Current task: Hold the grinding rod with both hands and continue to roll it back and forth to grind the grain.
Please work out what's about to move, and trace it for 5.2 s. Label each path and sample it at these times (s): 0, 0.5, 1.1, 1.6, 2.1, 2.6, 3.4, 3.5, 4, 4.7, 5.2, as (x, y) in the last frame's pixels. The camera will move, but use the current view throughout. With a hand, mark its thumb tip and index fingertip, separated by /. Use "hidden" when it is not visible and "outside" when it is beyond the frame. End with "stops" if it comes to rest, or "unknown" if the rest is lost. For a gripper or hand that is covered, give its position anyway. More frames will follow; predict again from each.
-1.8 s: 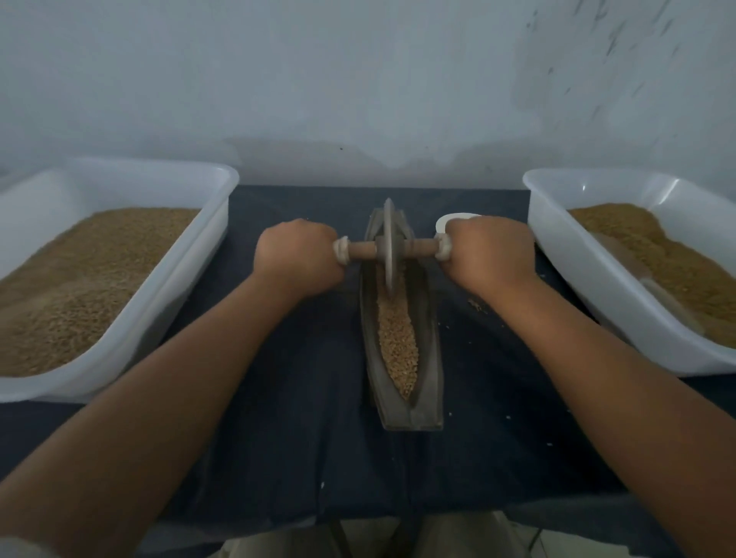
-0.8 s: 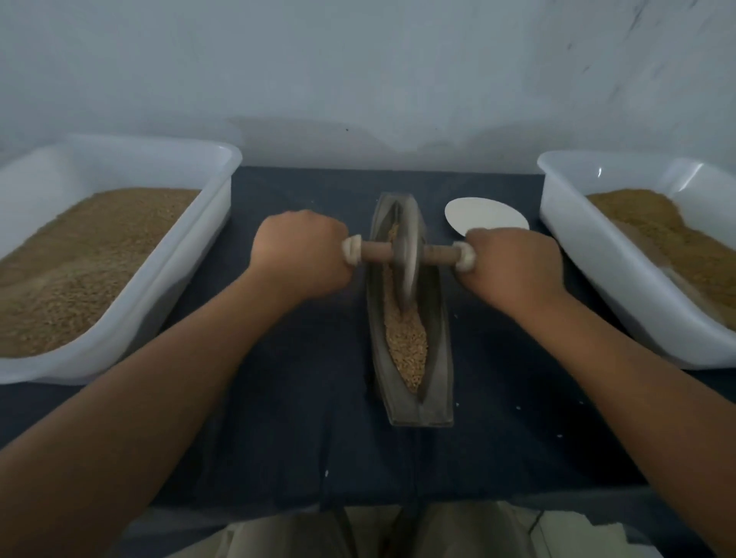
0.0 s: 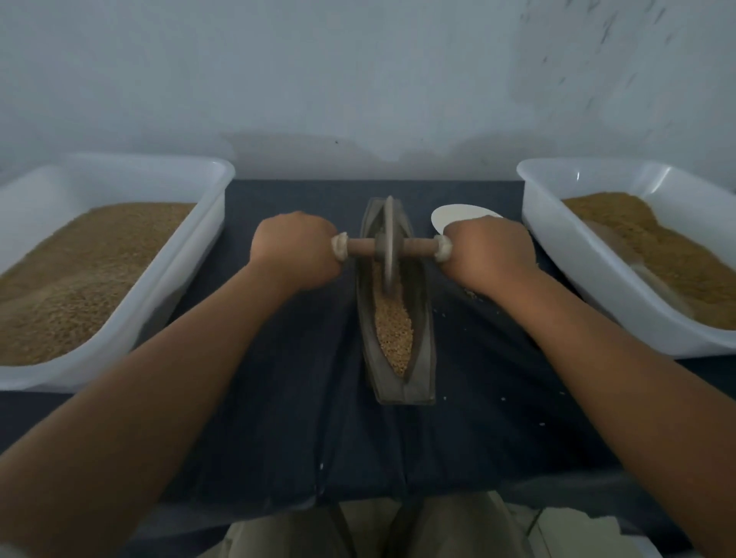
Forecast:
metal grinding wheel with wooden rod: (390, 246) (386, 243) (393, 232) (400, 254) (403, 291) (401, 303) (400, 264) (397, 236) (400, 272) (397, 243) (402, 284)
left hand: (337, 252)/(318, 259) (333, 253)/(315, 261) (348, 239)/(320, 242) (344, 249)/(316, 256) (332, 294)/(305, 301) (328, 296)/(303, 315) (341, 255)/(316, 265) (351, 237)/(324, 241) (341, 263)/(316, 273) (341, 250)/(319, 251) (336, 286)/(310, 290)
right hand: (444, 243)/(463, 248) (436, 230)/(458, 247) (439, 227)/(460, 242) (446, 250)/(469, 270) (456, 280)/(488, 298) (462, 280)/(490, 301) (448, 254)/(472, 274) (448, 234)/(465, 249) (451, 260)/(476, 280) (448, 240)/(470, 256) (456, 276)/(484, 295)

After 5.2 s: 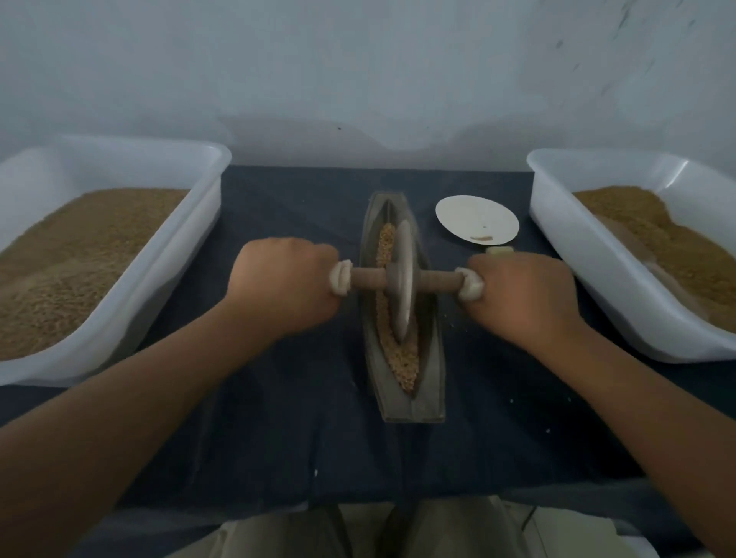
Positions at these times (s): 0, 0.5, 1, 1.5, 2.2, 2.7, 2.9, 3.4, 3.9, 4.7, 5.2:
metal grinding wheel with wooden rod: (404, 280) (400, 294) (402, 266) (407, 237) (404, 252) (396, 231) (398, 284) (406, 245) (402, 231) (397, 271) (397, 235)
left hand: (334, 280)/(307, 284) (326, 297)/(300, 309) (337, 264)/(308, 272) (350, 231)/(327, 237) (341, 244)/(316, 254) (352, 236)/(320, 243) (334, 280)/(304, 297) (350, 238)/(322, 245) (348, 230)/(325, 233) (334, 270)/(308, 282) (350, 228)/(319, 245)
right hand: (460, 272)/(489, 292) (461, 279)/(494, 297) (458, 258)/(484, 279) (454, 239)/(469, 259) (457, 250)/(483, 272) (454, 229)/(471, 241) (461, 267)/(492, 284) (456, 244)/(478, 266) (455, 223)/(474, 246) (457, 253)/(487, 273) (450, 224)/(473, 243)

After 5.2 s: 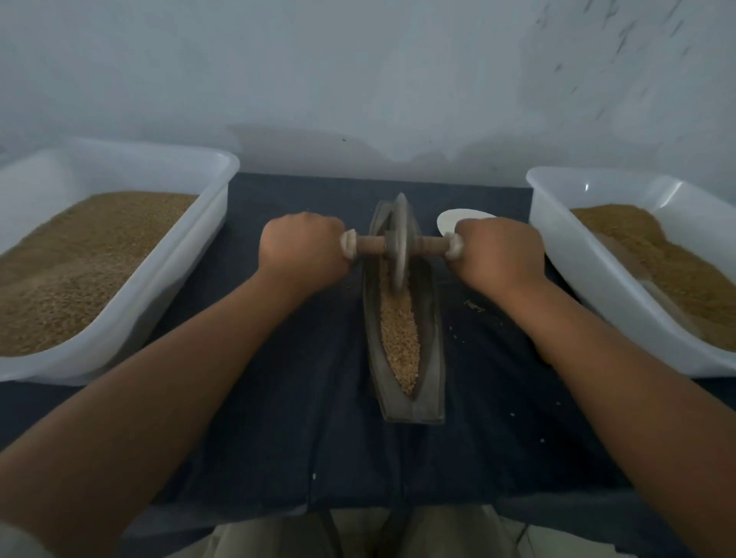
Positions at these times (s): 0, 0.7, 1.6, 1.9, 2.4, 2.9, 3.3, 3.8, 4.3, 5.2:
metal grinding wheel with wooden rod: (400, 244) (395, 262) (406, 292) (398, 247) (404, 240) (404, 266) (407, 300) (402, 271) (401, 244) (407, 301)
left hand: (354, 236)/(324, 251) (343, 258)/(317, 275) (336, 289)/(311, 300) (344, 244)/(320, 258) (350, 231)/(327, 240) (349, 255)/(320, 264) (336, 288)/(310, 302) (343, 263)/(318, 275) (352, 235)/(324, 248) (334, 286)/(308, 302)
right hand: (452, 235)/(473, 254) (451, 246)/(476, 265) (462, 280)/(490, 298) (455, 241)/(476, 256) (453, 236)/(472, 254) (457, 262)/(482, 284) (464, 292)/(496, 311) (457, 266)/(486, 286) (452, 241)/(477, 257) (466, 295)/(495, 312)

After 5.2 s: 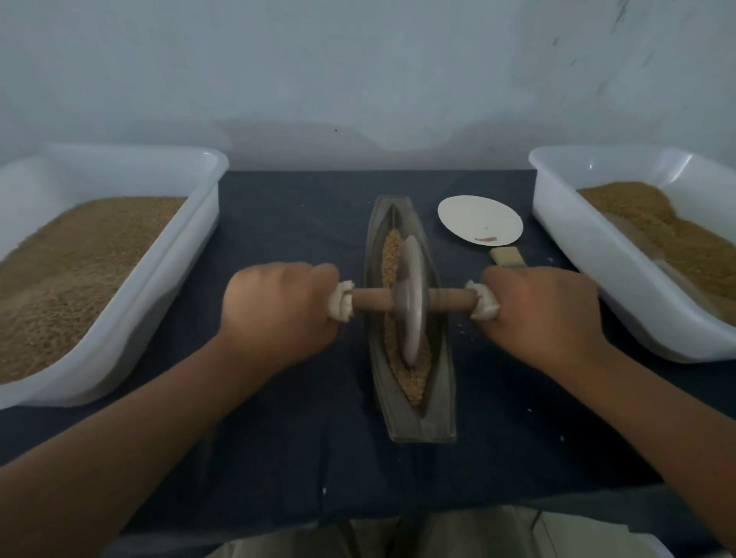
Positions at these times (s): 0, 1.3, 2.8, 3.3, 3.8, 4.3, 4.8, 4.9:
metal grinding wheel with wooden rod: (412, 299) (406, 283) (405, 246) (400, 239) (403, 275) (407, 299) stops
left hand: (334, 287)/(308, 306) (336, 273)/(310, 290) (344, 236)/(321, 247) (347, 231)/(320, 245) (340, 265)/(313, 283) (334, 299)/(305, 314) (327, 300)/(303, 319) (329, 295)/(302, 317)
right hand: (473, 289)/(505, 305) (465, 272)/(493, 291) (458, 240)/(482, 259) (457, 229)/(483, 250) (463, 264)/(491, 284) (473, 286)/(506, 302) (474, 278)/(507, 297) (471, 276)/(504, 293)

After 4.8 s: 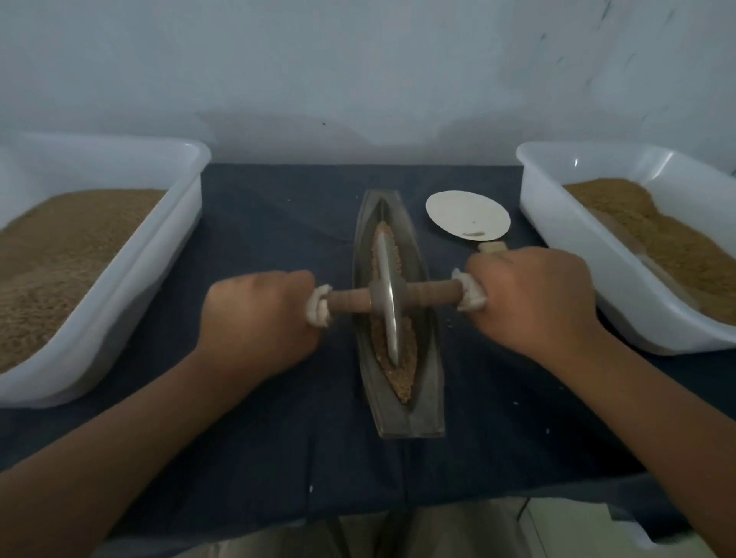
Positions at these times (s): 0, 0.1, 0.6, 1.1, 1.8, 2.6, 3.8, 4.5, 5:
metal grinding wheel with wooden rod: (389, 297) (391, 292) (402, 295) (397, 257) (400, 296) (397, 295) (401, 302) (398, 304) (399, 277)
left hand: (314, 296)/(289, 315) (316, 290)/(288, 313) (325, 282)/(296, 302) (335, 248)/(304, 260) (325, 277)/(295, 302) (320, 287)/(293, 310) (318, 299)/(293, 316) (321, 297)/(295, 317) (328, 265)/(301, 286)
right hand: (462, 272)/(495, 291) (459, 270)/(492, 288) (466, 284)/(498, 305) (452, 251)/(480, 272) (463, 284)/(496, 306) (464, 278)/(502, 298) (467, 292)/(504, 308) (468, 291)/(507, 310) (461, 275)/(488, 286)

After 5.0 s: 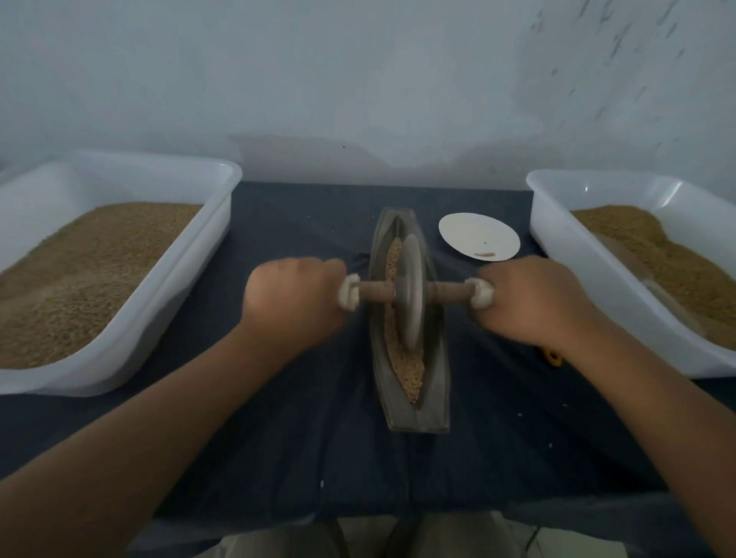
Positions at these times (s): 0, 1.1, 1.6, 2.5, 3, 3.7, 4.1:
metal grinding wheel with wooden rod: (411, 291) (411, 259) (408, 249) (413, 314) (416, 286) (411, 306) (411, 246)
left hand: (345, 277)/(320, 296) (351, 253)/(329, 259) (354, 243)/(333, 251) (342, 307)/(313, 322) (355, 270)/(324, 284) (337, 295)/(314, 311) (362, 235)/(334, 240)
right hand: (470, 292)/(496, 304) (463, 263)/(482, 280) (465, 255)/(482, 263) (490, 342)/(492, 338) (476, 313)/(483, 314) (481, 330)/(469, 324) (462, 259)/(479, 266)

